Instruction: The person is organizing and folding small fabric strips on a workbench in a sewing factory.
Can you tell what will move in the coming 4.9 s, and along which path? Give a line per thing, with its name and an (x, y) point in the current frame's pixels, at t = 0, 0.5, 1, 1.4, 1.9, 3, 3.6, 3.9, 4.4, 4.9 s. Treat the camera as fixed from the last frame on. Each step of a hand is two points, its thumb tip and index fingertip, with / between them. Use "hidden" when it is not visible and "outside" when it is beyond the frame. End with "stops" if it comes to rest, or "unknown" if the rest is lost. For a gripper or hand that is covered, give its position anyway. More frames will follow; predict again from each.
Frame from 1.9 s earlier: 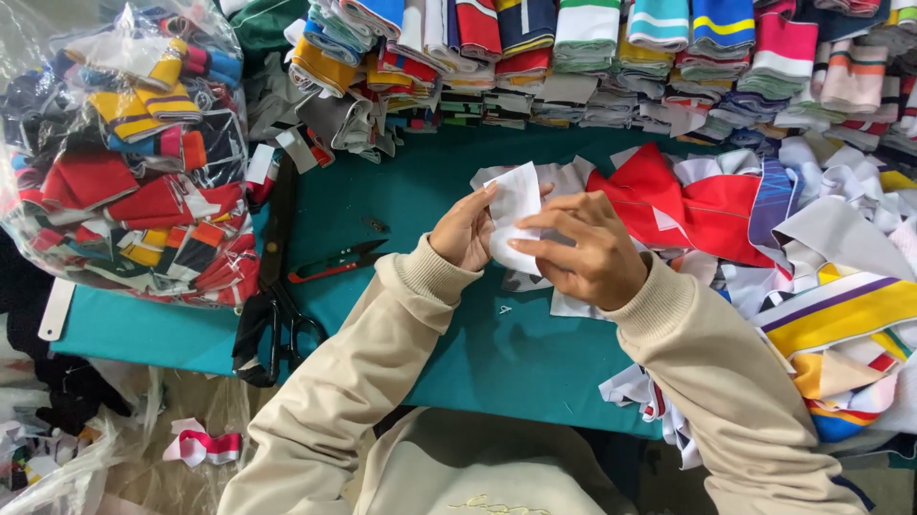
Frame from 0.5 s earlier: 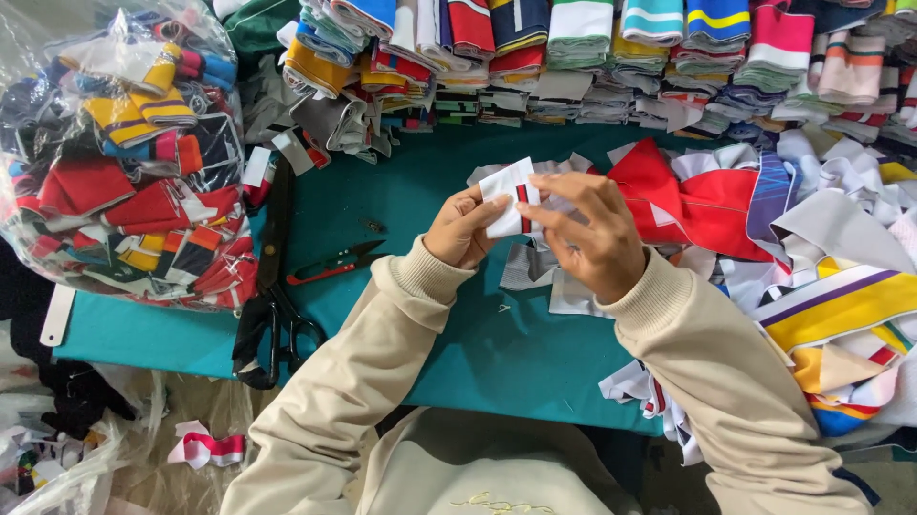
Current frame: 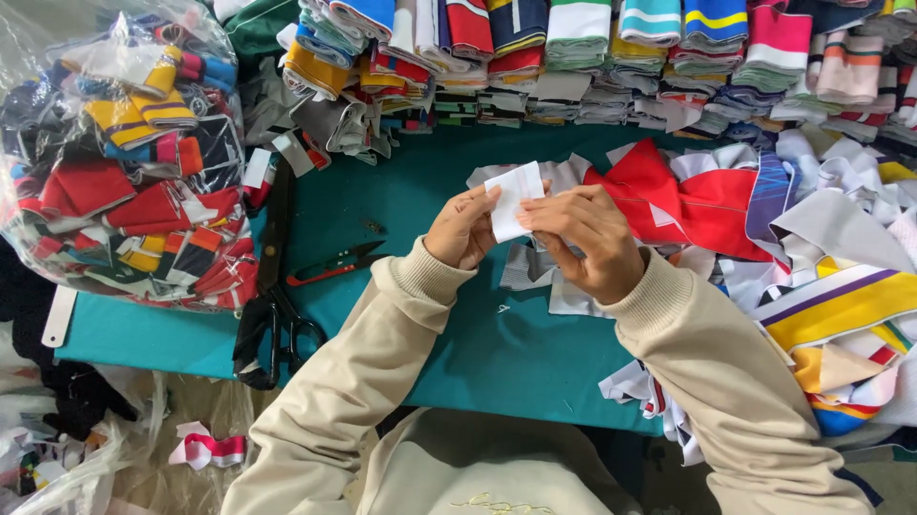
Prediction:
left hand: (500, 190)/(516, 179) (503, 196)/(519, 176) (511, 201)/(515, 174) (506, 198)/(511, 168) (504, 198)/(515, 178) (513, 200)/(521, 185) (514, 204)/(520, 189) (508, 195)/(516, 186) (512, 202)/(521, 183) (492, 190)/(494, 172)
right hand: (533, 228)/(523, 230) (549, 202)/(537, 194) (552, 197)/(563, 178) (548, 201)/(546, 184) (529, 233)/(520, 234) (552, 196)/(555, 184) (527, 231)/(517, 230) (531, 234)/(525, 234) (537, 207)/(536, 193) (514, 234)/(525, 163)

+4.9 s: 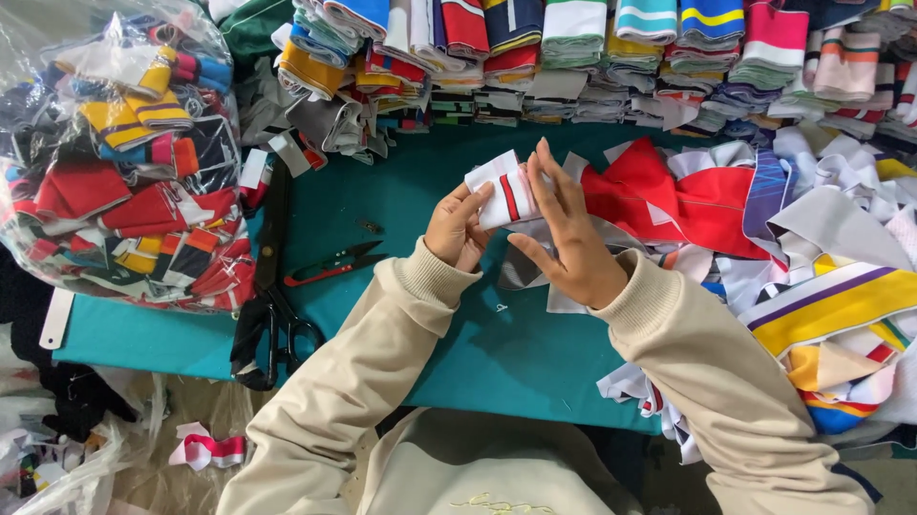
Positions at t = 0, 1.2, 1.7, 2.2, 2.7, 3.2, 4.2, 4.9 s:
white fabric strip with red and black stripe: (503, 192) (516, 206) (508, 199) (506, 201) (510, 211) (518, 200) (506, 204) (510, 209)
left hand: (490, 190)/(493, 171) (500, 191)/(514, 187) (502, 191)/(516, 178) (489, 191)/(504, 185) (507, 197)/(514, 196) (532, 216)/(540, 205) (500, 194)/(511, 189) (516, 188)/(527, 184)
right hand: (512, 233)/(523, 163) (541, 213)/(531, 205) (541, 203)/(548, 176) (530, 220)/(522, 176) (522, 236)/(515, 230) (539, 211)/(529, 186) (526, 221)/(511, 196) (531, 225)/(521, 218)

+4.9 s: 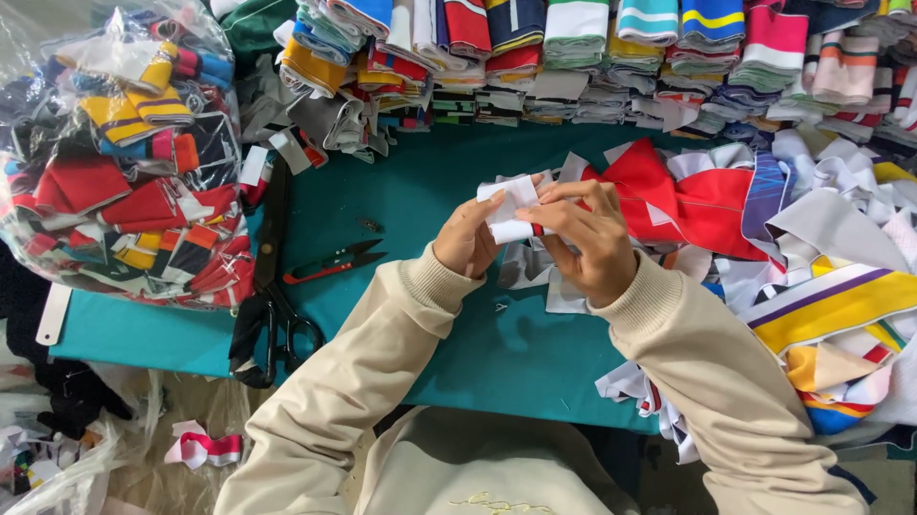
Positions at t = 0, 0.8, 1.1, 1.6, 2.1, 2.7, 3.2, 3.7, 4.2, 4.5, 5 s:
left hand: (516, 188)/(527, 184) (486, 184)/(502, 187) (489, 185)/(503, 189) (511, 198)/(520, 192) (500, 208)/(522, 194) (493, 180)/(507, 176) (501, 196)/(512, 187) (500, 197)/(515, 184) (490, 190)/(503, 178) (494, 188)/(503, 177) (515, 196)/(525, 177)
right hand: (531, 225)/(521, 217) (530, 215)/(531, 171) (526, 219)/(515, 184) (526, 225)/(516, 220) (540, 214)/(531, 210) (524, 220)/(535, 159) (526, 223)/(512, 216) (540, 213)/(529, 205) (544, 205)/(552, 152) (528, 214)/(527, 167) (525, 228)/(516, 222)

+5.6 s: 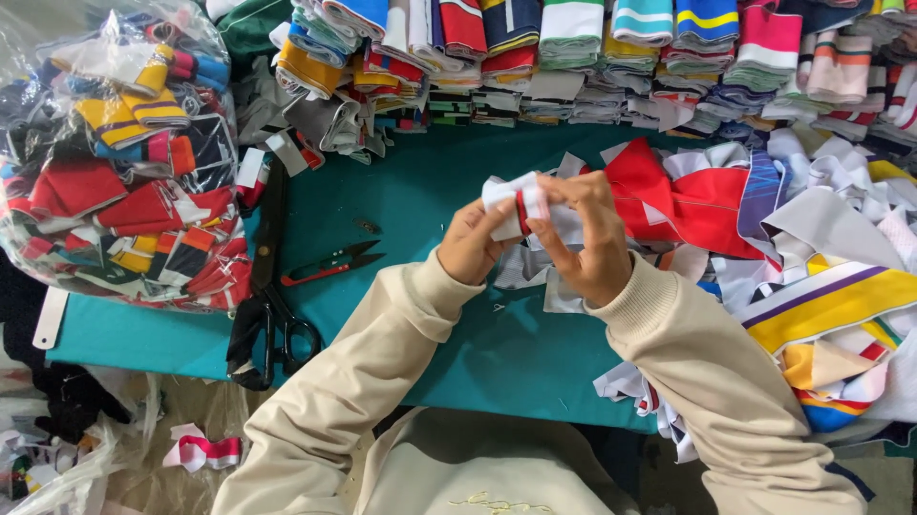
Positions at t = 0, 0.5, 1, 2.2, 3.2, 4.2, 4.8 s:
left hand: (509, 200)/(522, 193) (482, 187)/(501, 183) (503, 197)/(519, 189) (487, 189)/(494, 176) (496, 195)/(503, 180) (483, 182)/(499, 178) (500, 195)/(510, 190)
right hand: (533, 220)/(537, 186) (513, 227)/(517, 172) (522, 227)/(511, 217) (519, 221)/(518, 174) (523, 224)/(505, 221) (537, 205)/(547, 160) (524, 221)/(508, 213)

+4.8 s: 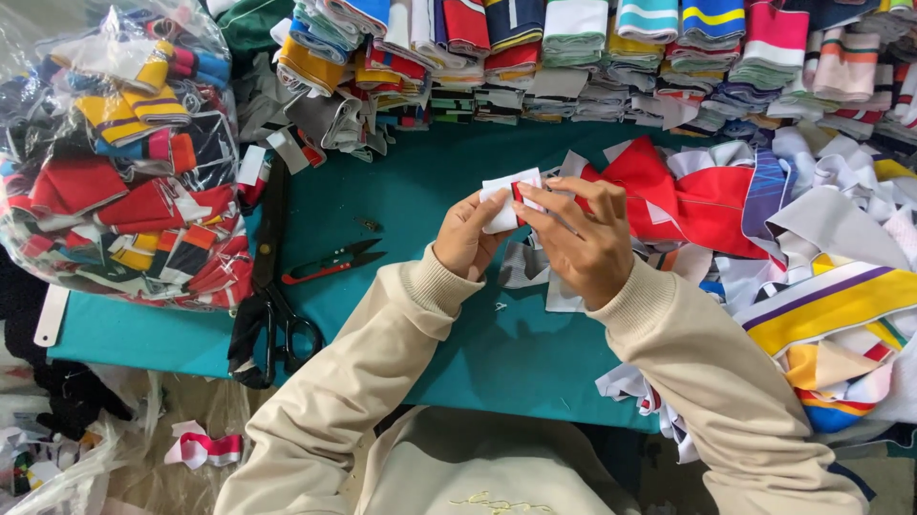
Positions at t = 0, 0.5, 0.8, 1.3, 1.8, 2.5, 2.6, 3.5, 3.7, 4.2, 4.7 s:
white fabric strip with red and black stripe: (509, 200) (511, 203) (517, 193) (523, 194) (524, 197) (515, 203) (517, 202) (528, 219) (530, 212) (537, 212) (535, 204)
left hand: (503, 193)/(513, 188) (501, 193)/(515, 192) (489, 187)/(517, 173) (520, 206)/(520, 193) (510, 194)/(511, 193) (521, 205)/(511, 203) (523, 200)/(517, 189) (524, 238)/(521, 209) (520, 223)/(516, 217) (534, 229)/(533, 227) (531, 218)/(526, 215)
right hand: (528, 220)/(511, 211) (529, 210)/(518, 205) (539, 208)/(528, 198) (534, 218)/(533, 193) (548, 202)/(555, 168) (519, 224)/(528, 206) (532, 217)/(531, 206) (534, 221)/(534, 210) (527, 220)/(530, 205) (542, 226)/(544, 206) (538, 216)/(539, 198)

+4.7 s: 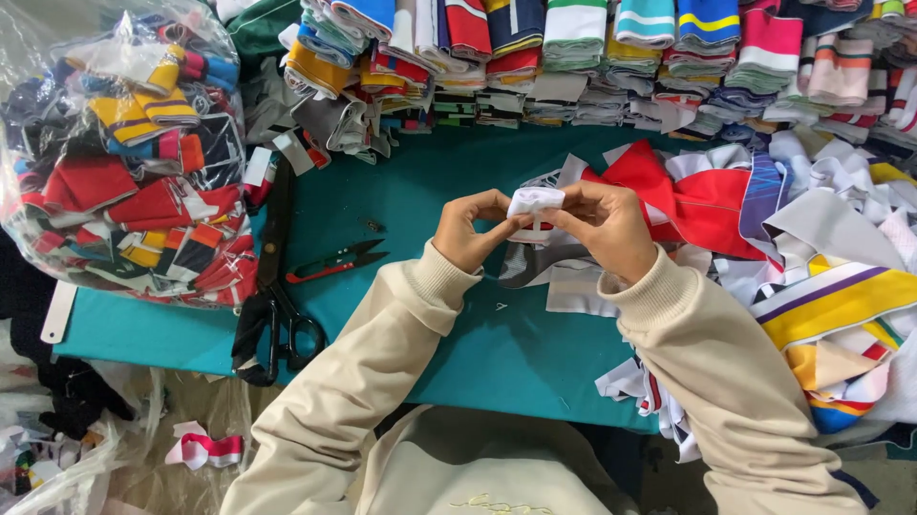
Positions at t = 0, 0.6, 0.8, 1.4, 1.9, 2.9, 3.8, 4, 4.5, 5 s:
white fabric strip with red and black stripe: (536, 203) (534, 202) (532, 206) (579, 58) (568, 5) (567, 14) stops
grey and white fabric strip: (543, 257) (543, 257) (543, 257) (543, 257) (543, 257) (524, 230) (528, 174) (522, 190) (526, 202) (532, 221)
left hand: (531, 217)/(527, 215) (532, 214)/(527, 214) (531, 209)/(523, 210) (518, 198)/(518, 183) (513, 198)/(517, 188) (522, 217)/(517, 216) (514, 224)/(513, 207) (505, 219)/(512, 203) (529, 219)/(530, 178) (552, 239)/(555, 245)
right hand: (538, 215)/(540, 198) (538, 212)/(539, 190) (542, 212)/(540, 191) (594, 47)/(595, 33) outside (557, 225)/(554, 241) (573, 182)/(568, 180) (586, 205)/(580, 179) (584, 186)/(565, 179) (577, 196)/(557, 166)

